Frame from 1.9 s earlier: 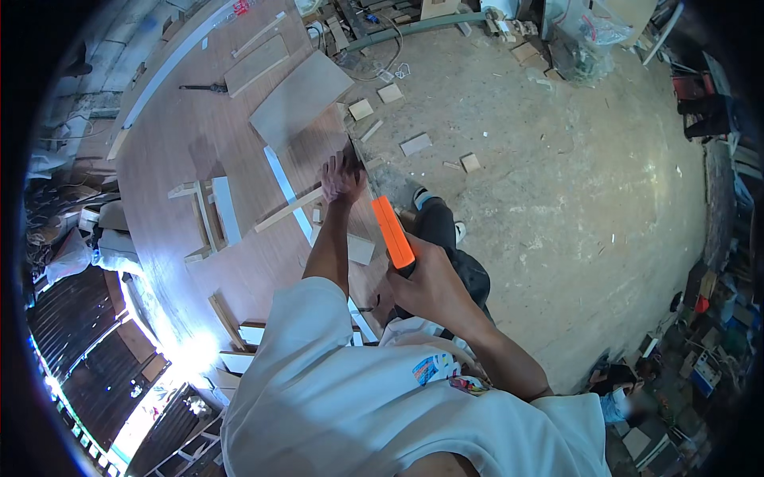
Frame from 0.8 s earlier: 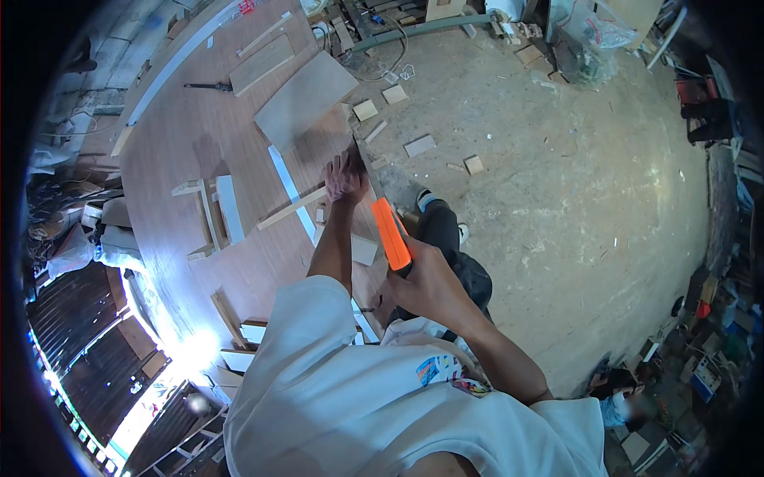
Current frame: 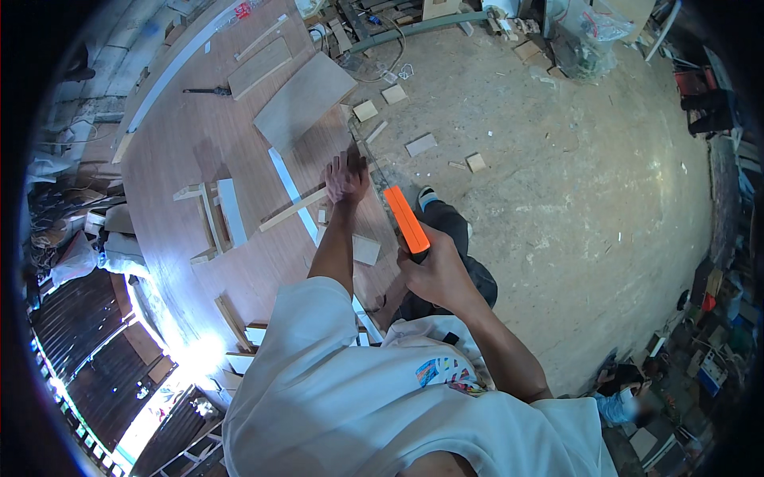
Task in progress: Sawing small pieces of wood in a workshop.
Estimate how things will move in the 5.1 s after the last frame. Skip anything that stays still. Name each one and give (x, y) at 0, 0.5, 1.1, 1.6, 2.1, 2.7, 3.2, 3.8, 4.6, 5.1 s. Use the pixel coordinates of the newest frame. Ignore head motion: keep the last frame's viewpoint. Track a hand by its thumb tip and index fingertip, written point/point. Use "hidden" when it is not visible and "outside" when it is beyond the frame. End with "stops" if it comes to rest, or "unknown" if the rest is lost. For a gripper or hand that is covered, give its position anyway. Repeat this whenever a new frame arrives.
hand saw with orange and black handle: (394, 199) (381, 198) (376, 199) (378, 197) (374, 202) (380, 197) (380, 199) (377, 198) stops
right hand: (406, 256)/(406, 248) (392, 255)/(392, 240) (390, 255)/(389, 240) (389, 256)/(388, 239) (389, 257)/(387, 243) (391, 255)/(391, 244) (391, 258)/(391, 246) (391, 252)/(392, 241) (387, 247)/(388, 233) (387, 255)/(389, 242)

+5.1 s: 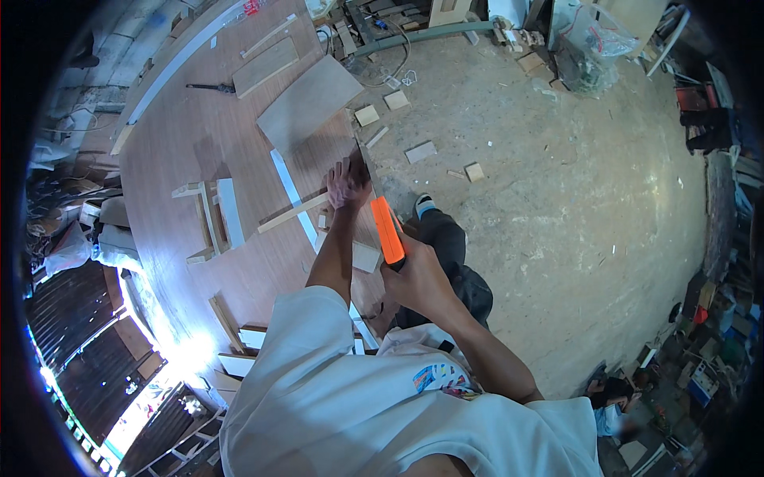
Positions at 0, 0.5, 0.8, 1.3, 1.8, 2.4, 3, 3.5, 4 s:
hand saw with orange and black handle: (380, 209) (379, 205) (377, 205) (383, 207) (384, 199) (382, 195) (393, 195) (392, 190) (387, 190)
right hand: (391, 263)/(392, 250) (390, 261)/(390, 246) (389, 260)/(389, 246) (396, 262)/(397, 254) (395, 252)/(395, 243) (389, 245)/(388, 230) (399, 245)/(398, 214) (394, 237)/(401, 217) (389, 230)/(390, 216)

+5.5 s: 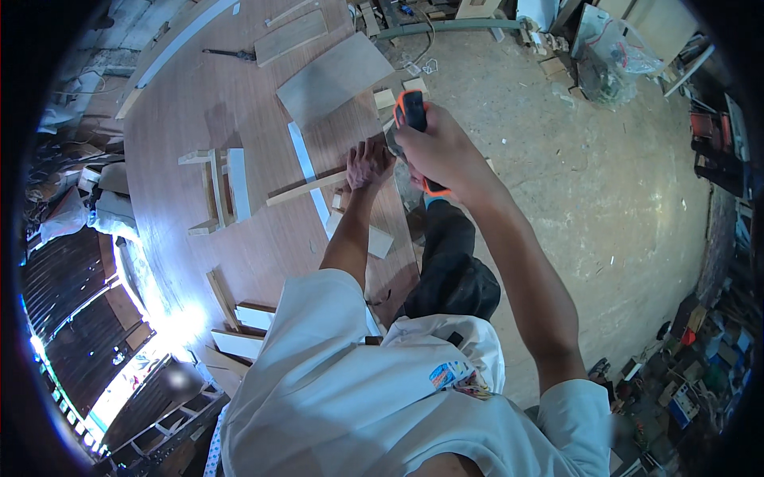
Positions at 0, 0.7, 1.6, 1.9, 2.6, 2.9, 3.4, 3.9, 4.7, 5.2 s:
hand saw with orange and black handle: (409, 117) (381, 109) (383, 105) (394, 111) (396, 103) (382, 108) (401, 115) (402, 108) (408, 116) (393, 115)
right hand: (403, 138)/(404, 135) (378, 127)/(380, 130) (376, 127)/(380, 132) (388, 130)/(393, 128) (386, 123)/(385, 128) (382, 127)/(386, 133) (390, 129)/(393, 130) (388, 124)/(389, 128) (395, 129)/(398, 129) (386, 131)/(391, 128)

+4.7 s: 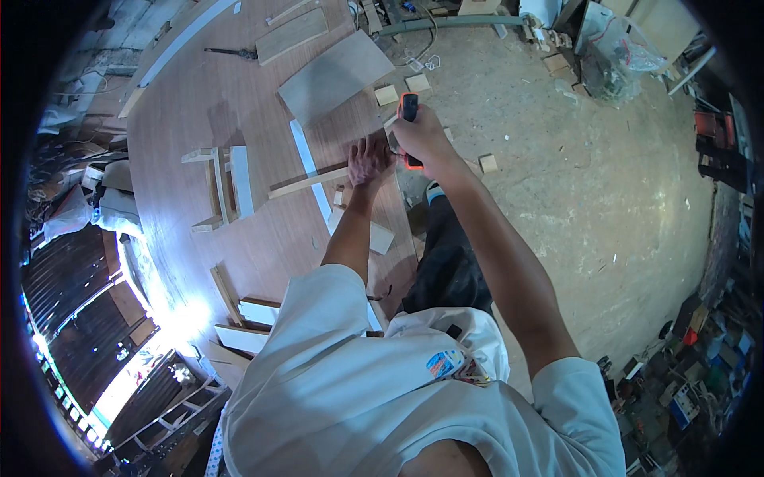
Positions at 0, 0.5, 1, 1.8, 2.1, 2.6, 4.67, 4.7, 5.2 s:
hand saw with orange and black handle: (408, 113) (394, 113) (400, 112) (399, 102) (402, 106) (404, 113) (430, 121) (429, 121) (414, 117)
right hand: (395, 127)/(399, 126) (387, 128)/(392, 125) (393, 132)/(395, 136) (392, 124)/(394, 122) (392, 125)/(393, 127) (398, 135)/(402, 134) (413, 137)/(423, 140) (413, 137)/(422, 140) (396, 139)/(406, 140)

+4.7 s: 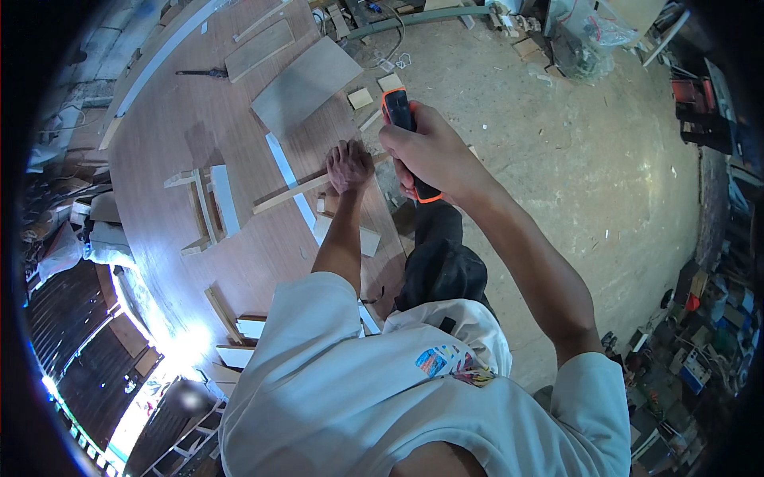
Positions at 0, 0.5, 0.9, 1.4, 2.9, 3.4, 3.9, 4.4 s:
hand saw with orange and black handle: (400, 118) (383, 115) (382, 110) (337, 92) (363, 122) (370, 116) (382, 121) (374, 114)
right hand: (385, 136)/(395, 137) (367, 139)/(377, 139) (360, 140)/(371, 140) (328, 123)/(338, 124) (359, 133)/(361, 135) (362, 128)/(364, 132) (369, 127)/(373, 127) (365, 127)/(366, 126)

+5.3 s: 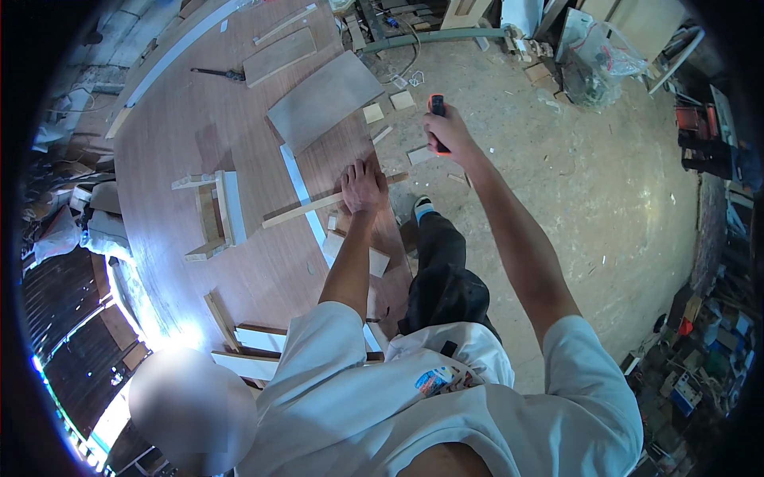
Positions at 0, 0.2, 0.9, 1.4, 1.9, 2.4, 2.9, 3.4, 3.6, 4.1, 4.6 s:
hand saw with orange and black handle: (437, 111) (432, 127) (407, 135) (410, 133) (406, 141) (380, 113) (386, 123) (395, 135) (395, 144) (399, 134) (395, 155)
right hand: (424, 119)/(426, 117) (441, 131)/(445, 130) (394, 156)/(406, 163) (390, 163)/(402, 169) (381, 176)/(399, 186) (364, 140)/(374, 145) (374, 147)/(383, 154) (385, 150)/(387, 153) (384, 155)/(387, 155) (386, 149)/(389, 151) (386, 141)/(388, 142)

